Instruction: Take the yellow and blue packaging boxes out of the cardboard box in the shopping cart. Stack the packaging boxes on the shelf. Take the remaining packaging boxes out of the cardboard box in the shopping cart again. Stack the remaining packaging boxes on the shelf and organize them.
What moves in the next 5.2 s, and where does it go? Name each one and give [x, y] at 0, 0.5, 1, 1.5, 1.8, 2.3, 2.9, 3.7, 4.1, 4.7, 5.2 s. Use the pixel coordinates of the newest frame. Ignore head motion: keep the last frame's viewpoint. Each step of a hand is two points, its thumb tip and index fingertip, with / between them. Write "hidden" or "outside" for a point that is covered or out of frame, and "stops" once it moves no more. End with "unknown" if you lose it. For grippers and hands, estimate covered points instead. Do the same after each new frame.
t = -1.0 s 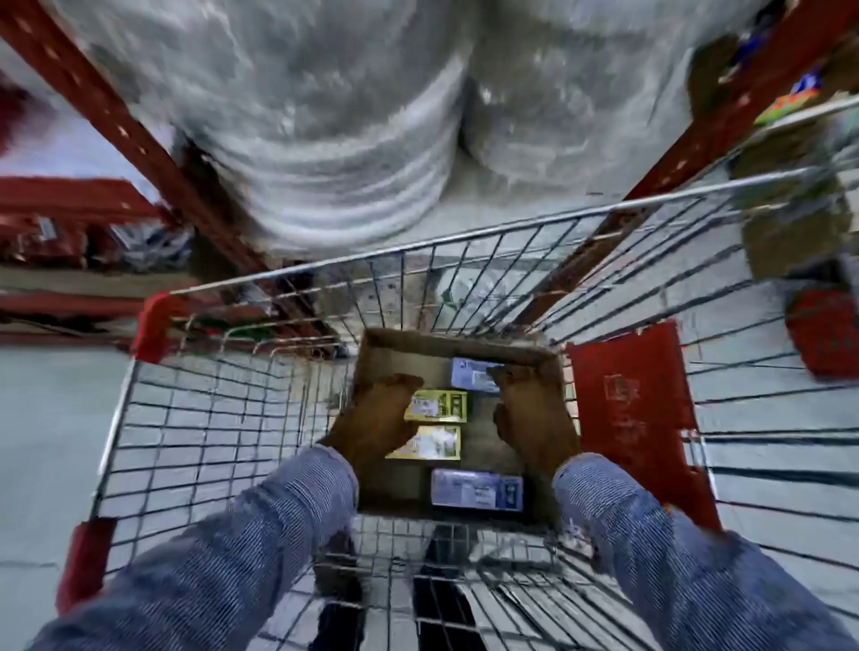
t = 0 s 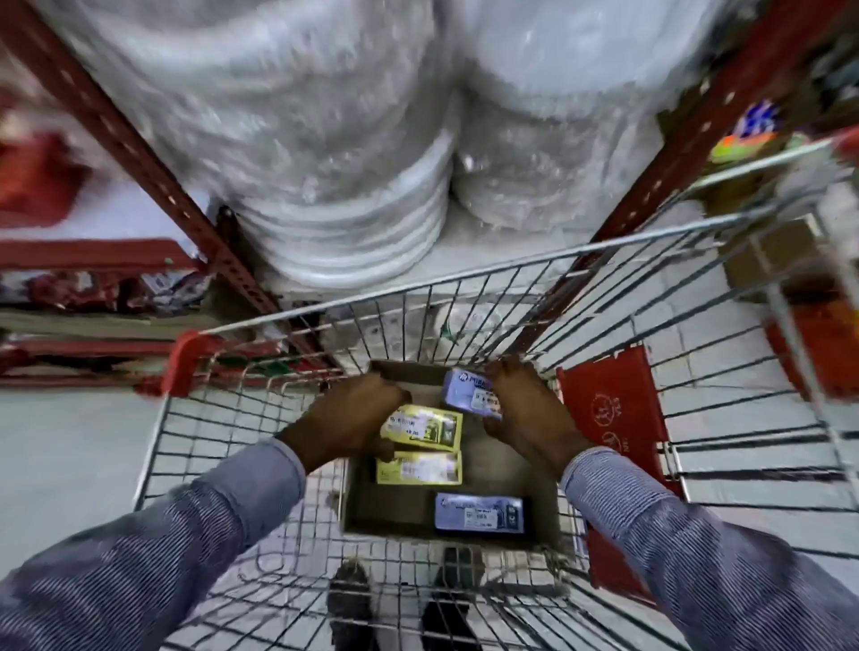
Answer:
yellow packaging box: [420, 425] [183, 185] hidden hidden hidden hidden hidden hidden hidden hidden hidden
blue packaging box: [479, 395] outside hidden hidden hidden hidden hidden hidden hidden hidden hidden
yellow packaging box: [419, 467] [419, 467] [419, 467] [419, 467] [419, 467] [419, 467] [419, 467] [432, 468] [430, 457] [274, 169] hidden
blue packaging box: [479, 513] [479, 513] [479, 513] [479, 513] [479, 513] [479, 513] [479, 513] [467, 511] [470, 498] [533, 332] hidden
left hand: [392, 457]/[404, 411] outside unknown
right hand: [489, 421]/[487, 376] [708, 48]/outside unknown

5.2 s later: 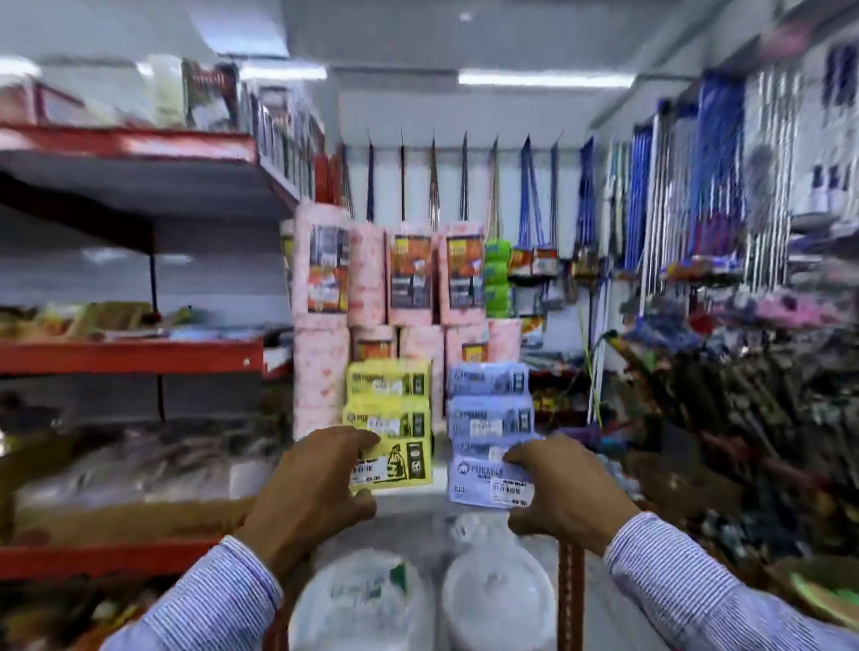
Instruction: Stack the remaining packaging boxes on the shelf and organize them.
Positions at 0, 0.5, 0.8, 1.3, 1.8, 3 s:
yellow packaging box: [385, 463] [389, 386] [389, 391] [383, 395] stops
blue packaging box: [495, 479] [493, 381] [488, 387] stops
left hand: [373, 503]/[377, 437] [386, 408]/[391, 374] [383, 406]/[389, 371] [382, 408]/[383, 364] [362, 428]/[360, 384] [478, 418]/[462, 374]
right hand: [510, 524]/[521, 484] [496, 400]/[493, 371] [495, 403]/[488, 378] [447, 420]/[446, 365] [392, 425]/[389, 378] [496, 413]/[500, 370]

